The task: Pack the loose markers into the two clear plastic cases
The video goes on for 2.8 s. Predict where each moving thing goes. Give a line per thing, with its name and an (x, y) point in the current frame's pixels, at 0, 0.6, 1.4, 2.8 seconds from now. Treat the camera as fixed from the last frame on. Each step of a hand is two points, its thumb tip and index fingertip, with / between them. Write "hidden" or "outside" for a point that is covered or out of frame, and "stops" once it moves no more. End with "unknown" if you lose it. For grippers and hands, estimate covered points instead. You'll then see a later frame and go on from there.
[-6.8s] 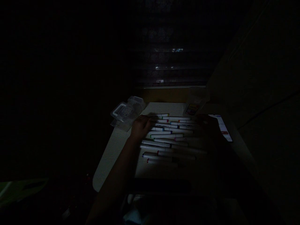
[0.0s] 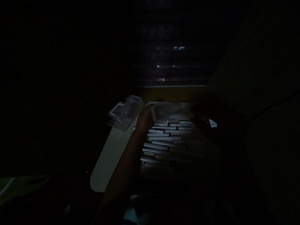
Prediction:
white marker with green caps: (182, 116) (179, 119) (175, 122) (166, 116)
right hand: (188, 116)/(180, 112) (188, 124)/(182, 121) (181, 127)/(177, 123) (186, 122)/(185, 115)

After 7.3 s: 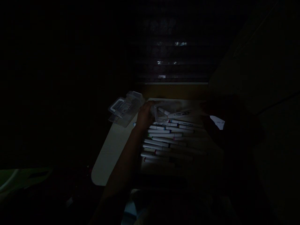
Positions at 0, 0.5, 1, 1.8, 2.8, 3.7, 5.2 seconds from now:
white marker with orange caps: hidden (182, 116) (179, 116) (173, 117) (171, 117) (170, 117) (165, 114)

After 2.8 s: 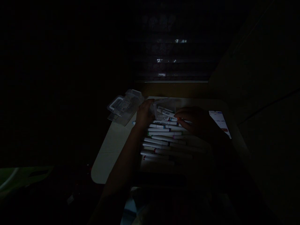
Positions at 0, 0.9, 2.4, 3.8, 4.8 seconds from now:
white marker with orange caps: (171, 115) (170, 115) (165, 113) stops
white marker with blue caps: hidden hidden (179, 120) (186, 108) (202, 107)
right hand: (178, 119)/(174, 119) (177, 119)/(173, 119) (179, 119)/(175, 118) (187, 112)/(181, 105) (202, 109)/(197, 89)

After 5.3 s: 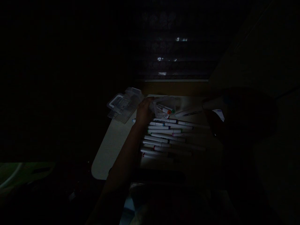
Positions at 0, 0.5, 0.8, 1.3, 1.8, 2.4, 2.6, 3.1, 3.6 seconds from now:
white marker with blue caps: (193, 107) (185, 111) (180, 112) (177, 113) (172, 114) (163, 113) stops

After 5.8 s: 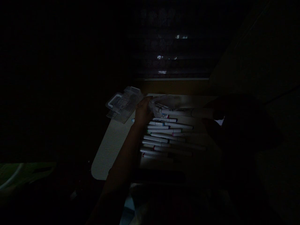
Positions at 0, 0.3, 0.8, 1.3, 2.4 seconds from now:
white marker with ochre caps: (188, 112) (179, 115) (169, 117) (166, 117) (158, 113)
right hand: (199, 116)/(195, 106) (187, 117)/(183, 111) (177, 122)/(170, 115) (173, 123)/(167, 119) (186, 112)/(182, 111)

